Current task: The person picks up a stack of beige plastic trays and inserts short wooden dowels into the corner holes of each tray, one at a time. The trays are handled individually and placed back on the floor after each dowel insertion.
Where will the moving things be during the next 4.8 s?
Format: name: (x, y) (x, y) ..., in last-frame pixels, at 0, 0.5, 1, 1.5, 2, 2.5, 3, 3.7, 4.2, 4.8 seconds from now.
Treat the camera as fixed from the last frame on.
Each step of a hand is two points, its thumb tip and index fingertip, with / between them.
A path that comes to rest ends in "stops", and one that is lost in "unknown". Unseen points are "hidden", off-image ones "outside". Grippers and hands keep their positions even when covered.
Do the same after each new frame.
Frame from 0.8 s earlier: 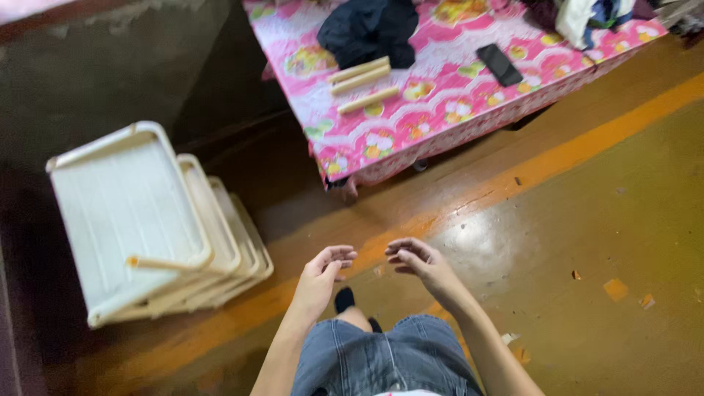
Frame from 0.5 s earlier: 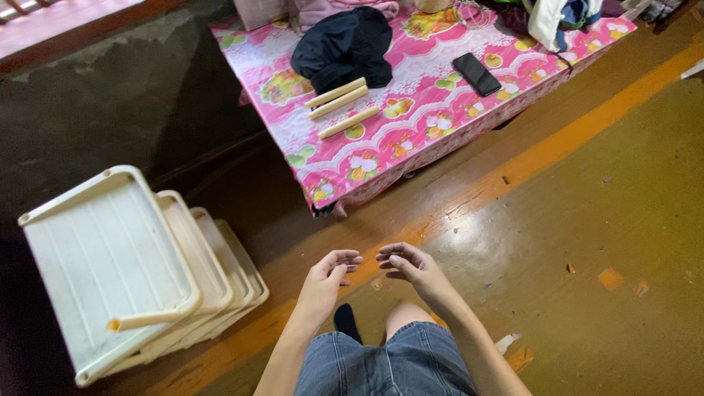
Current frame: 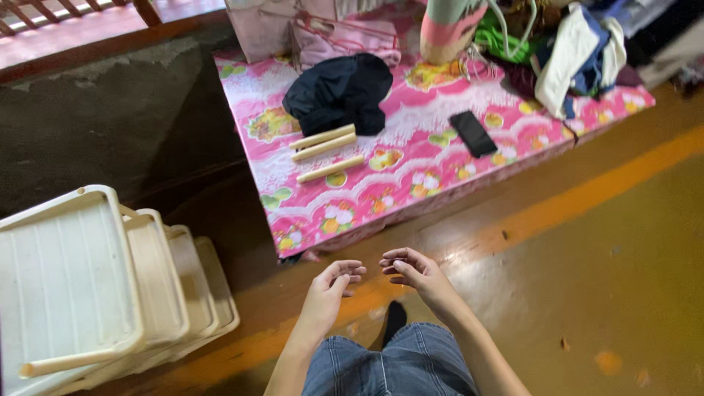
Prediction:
short beige dowel: (331, 168) (331, 168) (331, 168) (331, 168) (342, 170) (337, 179) (340, 153) (337, 142) (321, 201) (295, 395)
left hand: (346, 275)/(358, 266) (398, 232)/(407, 223) (358, 181)/(368, 177) (328, 166)/(337, 161) (313, 179)/(313, 179) (305, 189)/(299, 190) (306, 173)/(306, 173) (304, 177)/(303, 176) (302, 251)/(300, 248) outside
right hand: (397, 262)/(386, 257) (441, 211)/(427, 210) (397, 168)/(385, 169) (365, 142)/(356, 146) (375, 145)/(369, 147) (371, 167)/(366, 162) (381, 135)/(372, 131) (367, 107)/(363, 105) (339, 153)/(327, 151) (294, 337)/(281, 337)

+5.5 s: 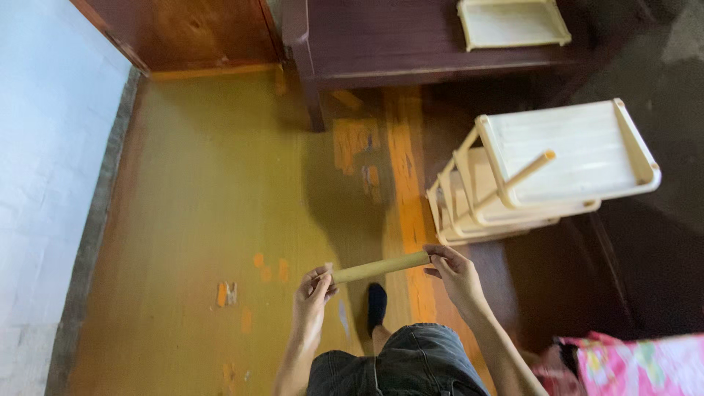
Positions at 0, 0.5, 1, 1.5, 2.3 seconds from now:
short beige dowel: (380, 267) (358, 190) (357, 151) (416, 139) (476, 93)
left hand: (325, 277)/(328, 271) (310, 194)/(313, 192) (319, 135)/(323, 137) (381, 126)/(385, 134) (434, 121)/(435, 127)
right hand: (436, 256)/(426, 248) (407, 179)/(400, 175) (394, 164)/(395, 159) (457, 141)/(451, 138) (485, 101)/(494, 103)

